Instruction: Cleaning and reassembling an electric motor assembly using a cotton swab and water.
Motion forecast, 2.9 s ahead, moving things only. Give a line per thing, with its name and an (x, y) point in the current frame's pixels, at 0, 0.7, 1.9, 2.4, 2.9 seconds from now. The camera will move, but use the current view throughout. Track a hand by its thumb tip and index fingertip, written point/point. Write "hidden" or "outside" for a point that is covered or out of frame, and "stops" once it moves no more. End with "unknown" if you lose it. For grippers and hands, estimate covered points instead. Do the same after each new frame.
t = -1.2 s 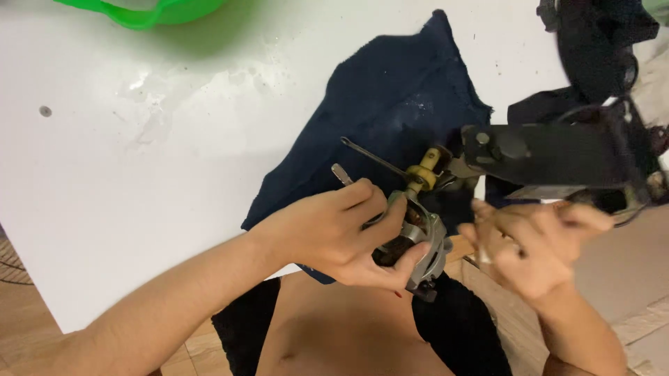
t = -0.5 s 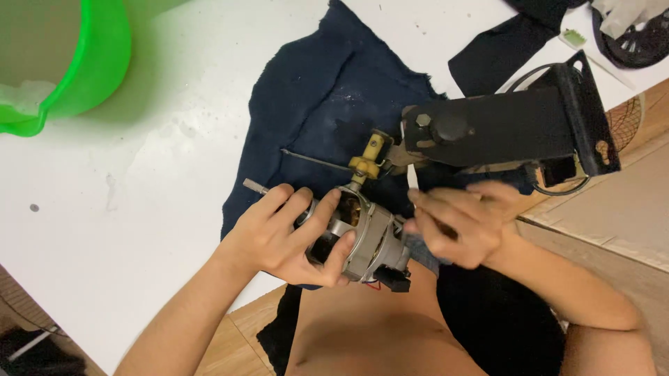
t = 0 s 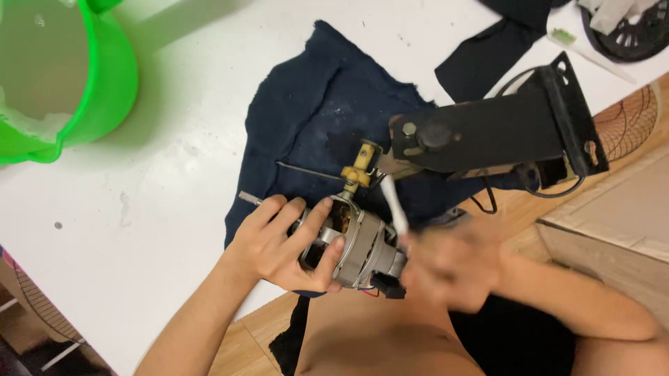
white toothbrush: (397, 214) (446, 229) (427, 203) (434, 198) (406, 210)
right hand: (404, 262)/(413, 255) (440, 288)/(449, 286) (418, 260)/(433, 255) (416, 236)/(434, 240) (415, 254)/(418, 241)

